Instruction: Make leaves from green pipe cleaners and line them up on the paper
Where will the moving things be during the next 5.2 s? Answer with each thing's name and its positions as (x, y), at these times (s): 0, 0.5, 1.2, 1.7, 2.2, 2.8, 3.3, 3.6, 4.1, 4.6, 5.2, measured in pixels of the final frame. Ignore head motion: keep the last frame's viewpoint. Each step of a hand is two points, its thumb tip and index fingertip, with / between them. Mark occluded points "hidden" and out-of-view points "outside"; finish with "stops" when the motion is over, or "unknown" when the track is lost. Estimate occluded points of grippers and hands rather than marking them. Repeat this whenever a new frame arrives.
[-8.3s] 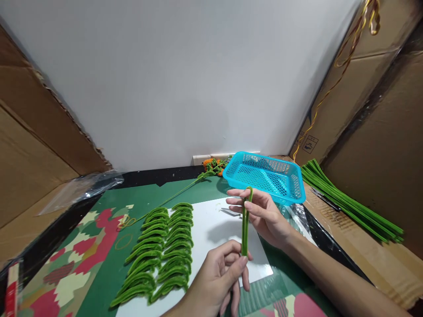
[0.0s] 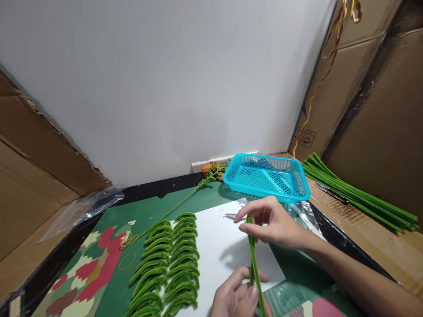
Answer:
folded green pipe cleaner: (254, 266) (245, 272) (251, 277) (257, 277) (255, 276) (251, 273) (250, 276) (245, 274) (240, 272) (239, 275) (242, 295)
right hand: (237, 229)/(234, 225) (233, 236)/(229, 238) (240, 236)/(234, 230) (243, 239)/(237, 230) (241, 232)/(235, 233) (241, 232)/(233, 233) (239, 230)/(233, 234) (238, 221)/(230, 232) (240, 212)/(230, 219) (238, 220)/(238, 232) (246, 257)/(234, 246)

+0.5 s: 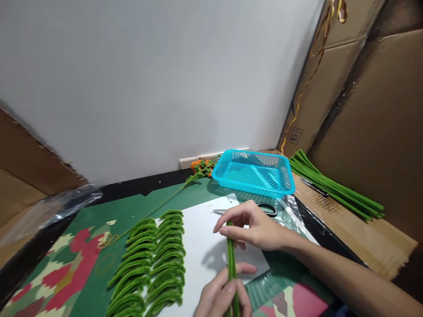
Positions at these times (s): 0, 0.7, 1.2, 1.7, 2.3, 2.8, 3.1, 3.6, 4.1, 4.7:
folded green pipe cleaner: (232, 269) (238, 273) (244, 272) (242, 271) (238, 268) (237, 272) (232, 270) (227, 268) (226, 271) (229, 291)
right hand: (220, 233)/(216, 235) (227, 233)/(221, 227) (230, 236)/(225, 227) (228, 229)/(223, 230) (228, 229)/(221, 230) (227, 227)/(221, 231) (226, 218)/(218, 229) (228, 209)/(218, 217) (226, 217)/(226, 229) (232, 253)/(222, 243)

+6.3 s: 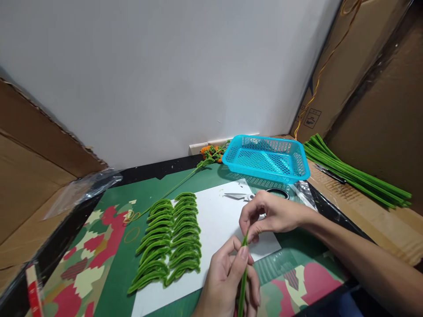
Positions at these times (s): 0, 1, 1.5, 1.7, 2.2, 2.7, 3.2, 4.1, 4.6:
folded green pipe cleaner: (243, 282) (243, 281) (244, 284) (244, 279) (248, 237) (253, 229) (242, 231) (244, 230) (238, 232)
left hand: (245, 246)/(248, 262) (246, 247)/(251, 263) (246, 246)/(251, 262) (246, 244)/(253, 261) (249, 247)/(256, 260) (262, 258)/(264, 254) (259, 253)/(260, 270) (264, 257)/(268, 264) (256, 246)/(265, 267)
right hand: (248, 248)/(247, 240) (249, 246)/(243, 247) (245, 244)/(247, 245) (247, 238)/(246, 237) (247, 197)/(245, 193) (248, 187)/(249, 186) (241, 221)/(222, 195) (241, 227)/(223, 205) (239, 221)/(222, 204)

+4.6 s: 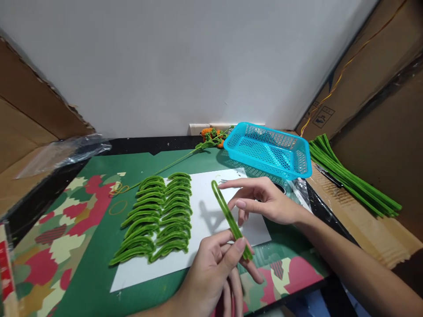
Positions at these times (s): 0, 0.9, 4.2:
folded green pipe cleaner: (231, 220) (245, 223) hidden
black and white scissors: (254, 185) (254, 185) (226, 189)
left hand: (248, 236)/(252, 257) (256, 254)/(254, 275) unknown
right hand: (234, 209)/(217, 189) (243, 182)/(237, 180) (246, 193)/(228, 178)

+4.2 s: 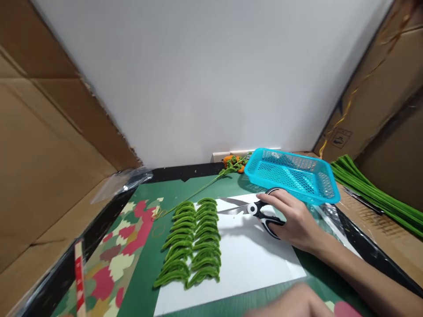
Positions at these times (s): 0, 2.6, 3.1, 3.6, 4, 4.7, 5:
folded green pipe cleaner: hidden hidden hidden (277, 293) (215, 235) (221, 233) (224, 235)
black and white scissors: (255, 210) (265, 214) (266, 213) (263, 208) (266, 193) (263, 195) (259, 198)
right hand: (275, 215)/(258, 198) (277, 215)/(262, 198) (279, 214)/(262, 198) (277, 211)/(263, 195) (279, 202)/(269, 184) (282, 205)/(267, 186) (279, 208)/(264, 190)

